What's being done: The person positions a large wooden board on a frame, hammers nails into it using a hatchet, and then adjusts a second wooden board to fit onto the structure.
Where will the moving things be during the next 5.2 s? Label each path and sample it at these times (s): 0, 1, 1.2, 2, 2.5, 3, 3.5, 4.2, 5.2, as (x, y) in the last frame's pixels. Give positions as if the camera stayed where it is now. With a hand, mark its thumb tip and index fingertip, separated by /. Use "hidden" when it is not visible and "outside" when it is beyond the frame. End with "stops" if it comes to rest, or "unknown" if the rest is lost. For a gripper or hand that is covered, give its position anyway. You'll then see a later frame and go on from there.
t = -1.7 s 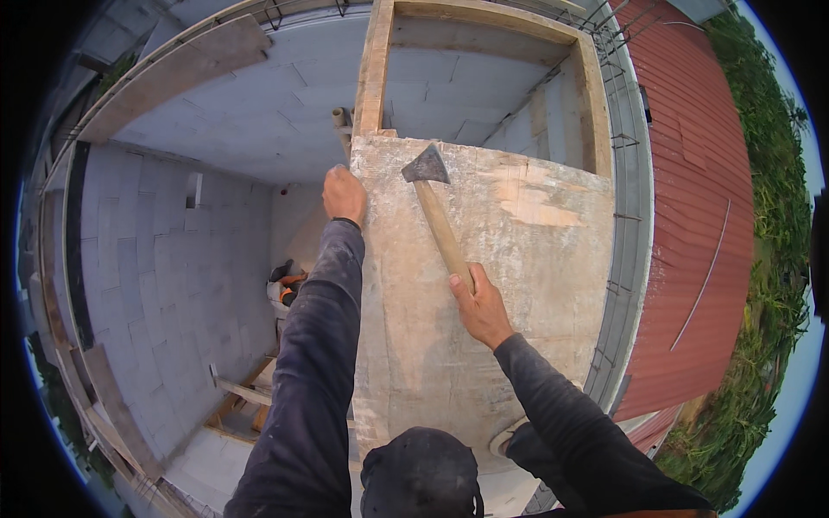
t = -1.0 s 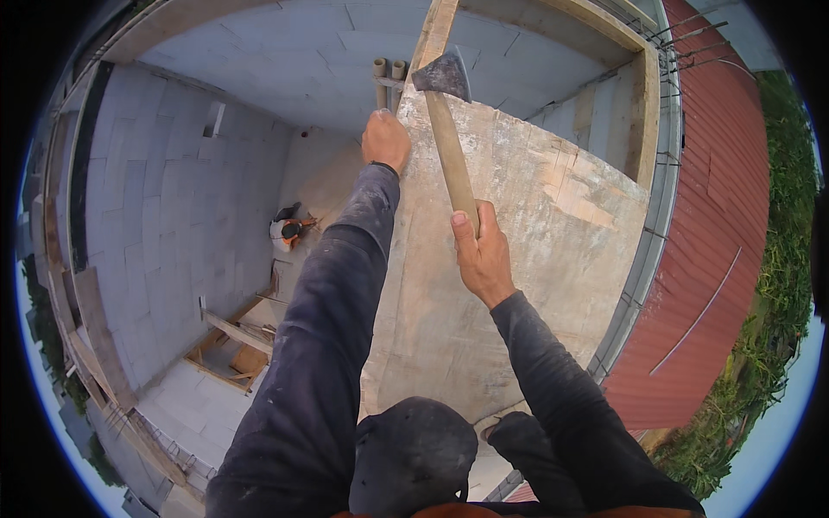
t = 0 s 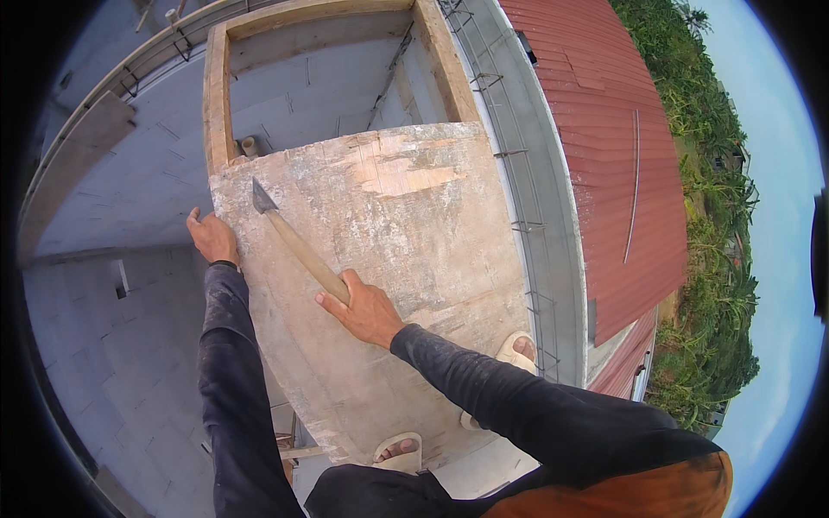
wooden-handled hatchet: (301, 246) (327, 279) (315, 275) (319, 291) (289, 316) (284, 319) (298, 296) (286, 307) (288, 295)
small metal nail: hidden (327, 348) (326, 352) (241, 284) (243, 286) (245, 295) hidden hidden hidden
left hand: (205, 217)/(198, 208) (319, 357)/(309, 337) (327, 365)/(317, 349) (243, 288)/(238, 284) (245, 287)/(239, 289) (246, 297)/(238, 296) (255, 295)/(244, 288) (249, 301)/(264, 307) (247, 301)/(266, 307)
right hand: (322, 295)/(345, 287) (329, 350)/(333, 332) (332, 350)/(334, 330) (347, 357)/(358, 339) (326, 354)/(338, 333) (325, 357)/(340, 339) (335, 346)/(353, 323) (318, 343)/(338, 326) (314, 346)/(333, 329)

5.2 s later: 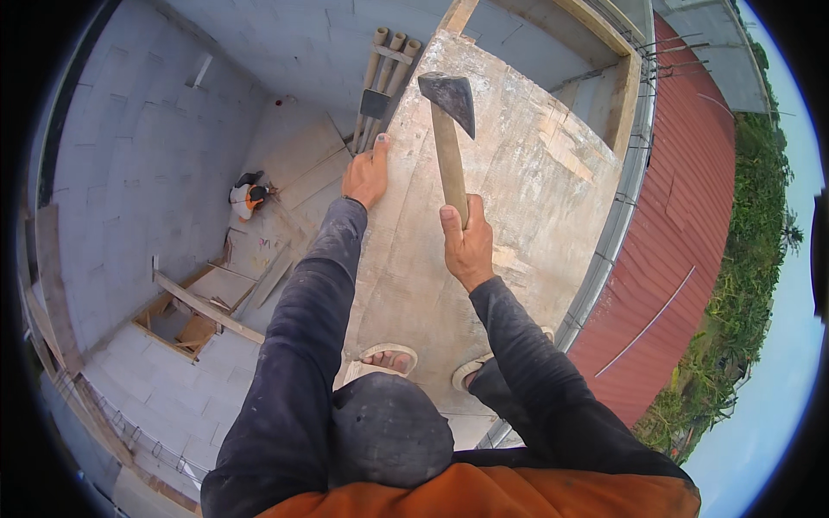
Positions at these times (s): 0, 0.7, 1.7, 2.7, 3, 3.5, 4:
wooden-handled hatchet: (448, 153) (423, 171) (522, 201) (529, 181) (546, 149) (549, 227) (527, 232)
clear plastic bag of nails: hidden hidden hidden (405, 487) (405, 487) (395, 479) (319, 443)
left hand: (384, 137)/(378, 161) (376, 135)/(367, 155) (373, 283)/(331, 239) (401, 492)/(401, 493) (438, 468)/(437, 465) (415, 470)/(417, 470) (330, 428)/(324, 429)
right hand: (440, 204)/(450, 209) (431, 211)/(447, 221) (524, 243)/(535, 230) (541, 223)/(561, 212) (572, 219)/(570, 202) (550, 244)/(570, 237) (522, 254)/(540, 245)

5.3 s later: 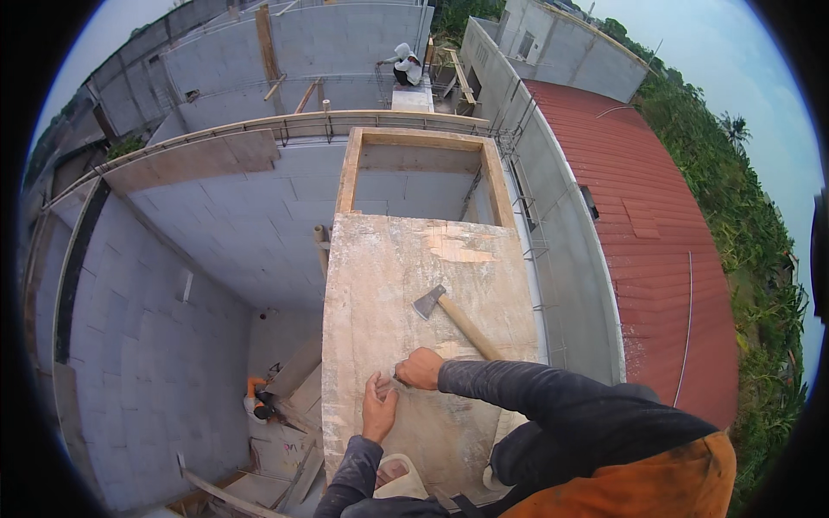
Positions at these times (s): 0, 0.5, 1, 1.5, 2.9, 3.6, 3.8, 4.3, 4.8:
clear plastic bag of nails: (386, 383) (403, 379) (406, 378) (408, 375) hidden hidden hidden (413, 367) (413, 367)
small metal nail: hidden hidden hidden hidden (375, 380) (380, 361) (376, 362) (329, 356) (330, 345)
left hand: (397, 393)/(385, 375) (406, 389)/(400, 372) (407, 383)/(399, 368) (381, 374)/(375, 364) (372, 382)/(376, 385) (377, 368)/(372, 363) (378, 367)/(373, 360) (333, 355)/(332, 353) (333, 348)/(330, 346)
right hand: (405, 377)/(410, 372) (411, 373)/(419, 369) (416, 374)/(419, 369) (420, 370)/(418, 363) (380, 379)/(380, 376) (385, 357)/(379, 344) (379, 359)/(370, 345) (360, 310)/(342, 293) (471, 343)/(488, 330)

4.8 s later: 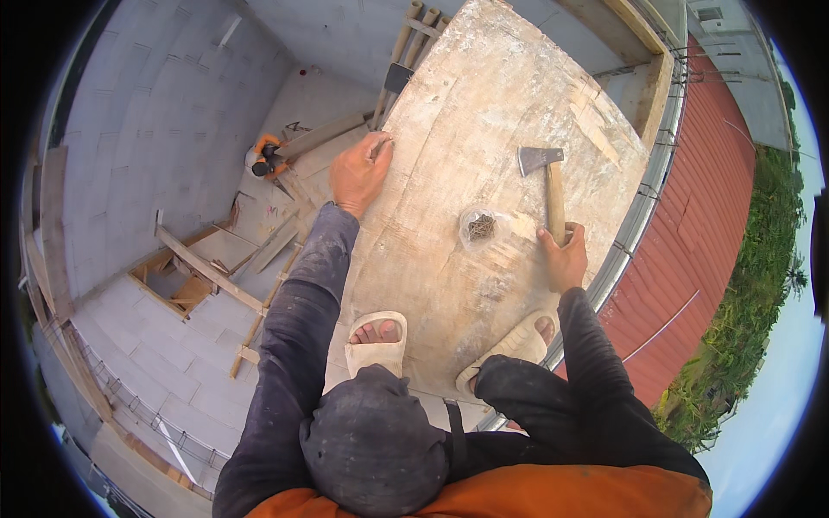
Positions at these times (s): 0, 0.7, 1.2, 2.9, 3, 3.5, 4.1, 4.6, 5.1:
wooden-handled hatchet: (554, 197) (436, 197) (431, 183) (431, 213) (428, 212) (418, 213) (431, 211) (423, 220) (430, 214)
small metal nail: (387, 139) (396, 130) (395, 132) (379, 168) (378, 167) (377, 168) (353, 183) (354, 179) (357, 177)
left hand: (389, 145)/(386, 139) (396, 137)/(393, 128) (394, 139)/(392, 132) (383, 172)/(379, 163) (381, 173)/(379, 165) (379, 172)/(376, 164) (354, 185)/(355, 179) (355, 183)/(355, 177) (362, 183)/(361, 181)
right hand: (544, 231)/(565, 228) (434, 227)/(442, 235) (427, 222)/(438, 222) (429, 256)/(440, 254) (427, 256)/(441, 254) (423, 248)/(439, 251) (427, 251)/(441, 254) (416, 256)/(431, 254) (425, 243)/(440, 251)

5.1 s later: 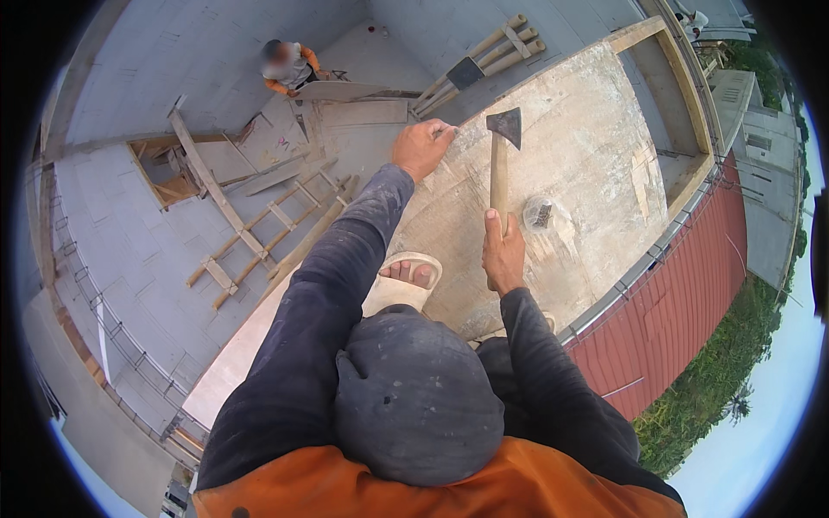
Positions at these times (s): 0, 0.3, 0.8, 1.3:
wooden-handled hatchet: (500, 188) (499, 209) (498, 230) (502, 239)
left hand: (454, 135)/(449, 134) (455, 140)/(449, 139) (221, 316)/(234, 315) (407, 209)/(421, 216)
right hand: (488, 210)/(489, 225) (489, 236)/(497, 246) (496, 255)/(518, 245) (417, 254)/(418, 244)

